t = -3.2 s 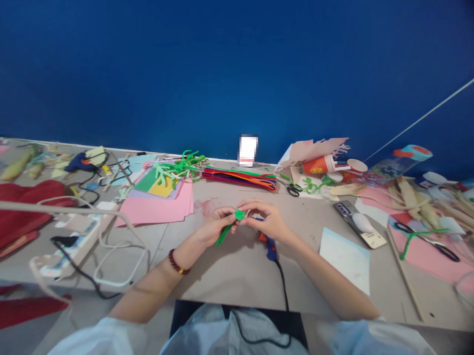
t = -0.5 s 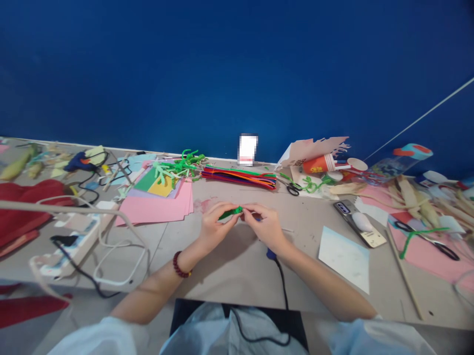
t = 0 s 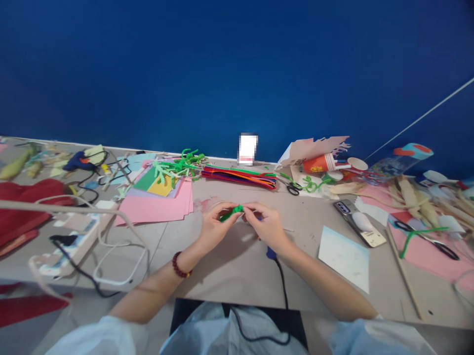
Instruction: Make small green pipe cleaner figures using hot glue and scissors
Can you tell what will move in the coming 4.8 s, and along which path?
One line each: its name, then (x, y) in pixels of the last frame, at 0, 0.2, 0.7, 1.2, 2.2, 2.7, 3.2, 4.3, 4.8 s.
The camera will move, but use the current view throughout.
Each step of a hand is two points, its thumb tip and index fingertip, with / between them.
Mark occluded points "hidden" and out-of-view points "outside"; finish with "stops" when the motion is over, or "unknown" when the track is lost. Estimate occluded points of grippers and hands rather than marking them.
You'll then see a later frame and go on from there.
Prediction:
blue hot glue gun: (270, 252) (270, 252) (270, 252) (270, 252) (268, 231) (292, 224) (274, 229) (263, 234) (264, 233)
right hand: (246, 211)/(239, 210) (245, 211)/(238, 207) (247, 210)/(239, 207) (244, 211)/(239, 209) (267, 241)/(277, 254) (278, 235)/(280, 238) (266, 235)/(262, 233) (255, 241)/(254, 242) (255, 241)/(257, 249)

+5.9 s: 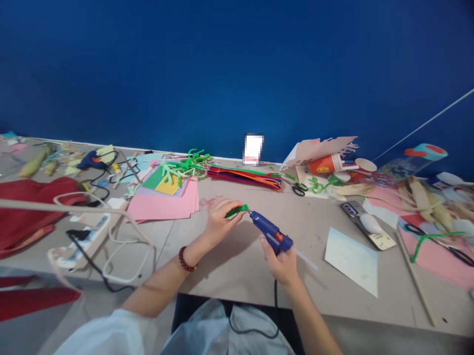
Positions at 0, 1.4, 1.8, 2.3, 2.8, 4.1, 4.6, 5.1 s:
blue hot glue gun: (273, 234) (278, 229) (278, 226) (278, 224) (278, 223) (376, 269) (371, 269) (362, 268)
right hand: (262, 240)/(264, 248) (271, 235)/(264, 238) (273, 232)/(264, 237) (273, 230)/(266, 235) (273, 230)/(266, 234) (375, 269)/(371, 292) unknown

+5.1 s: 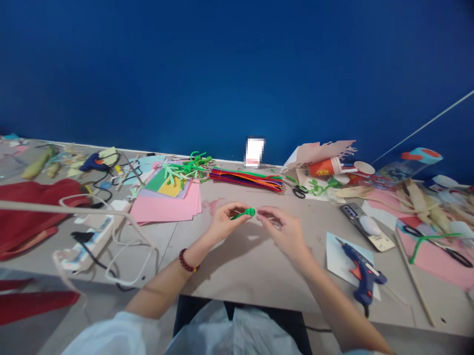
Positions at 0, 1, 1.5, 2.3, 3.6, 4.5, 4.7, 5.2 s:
green pipe cleaner figure: (247, 213) (250, 217) (243, 226) (252, 217) (243, 226) (244, 226) (252, 216) (248, 221)
left hand: (251, 217)/(249, 210) (253, 220)/(251, 216) (253, 219)/(253, 219) (251, 219)/(249, 217) (251, 215)/(249, 219) (253, 217)/(254, 221) stops

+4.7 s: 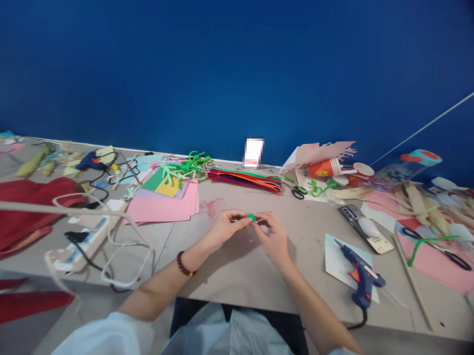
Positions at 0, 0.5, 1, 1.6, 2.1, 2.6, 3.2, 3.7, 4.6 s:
green pipe cleaner figure: (250, 217) (246, 222) (243, 227) (253, 216) (248, 216) (252, 215) (250, 217) (244, 225) (252, 216)
left hand: (252, 220)/(251, 220) (251, 217)/(252, 222) (249, 219)/(253, 215) (252, 221)/(248, 211) (249, 220)/(252, 219) (250, 218)/(252, 212) stops

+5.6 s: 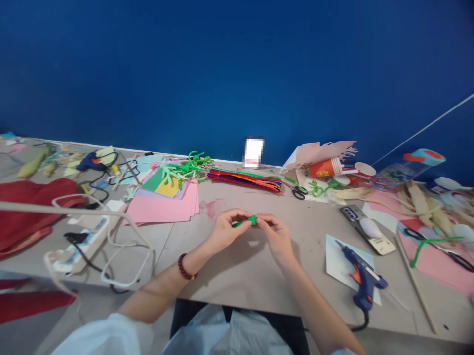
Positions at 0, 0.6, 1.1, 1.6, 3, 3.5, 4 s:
green pipe cleaner figure: (250, 220) (253, 220) (246, 227) (248, 219) (250, 217) (251, 217) (245, 229)
left hand: (252, 222)/(251, 218) (252, 222)/(250, 219) (251, 218)/(255, 219) (248, 221)/(251, 218) (250, 219)/(249, 221) (249, 215)/(249, 223) (252, 218)/(254, 230)
right hand: (258, 221)/(257, 221) (261, 220)/(257, 219) (257, 222)/(256, 215) stops

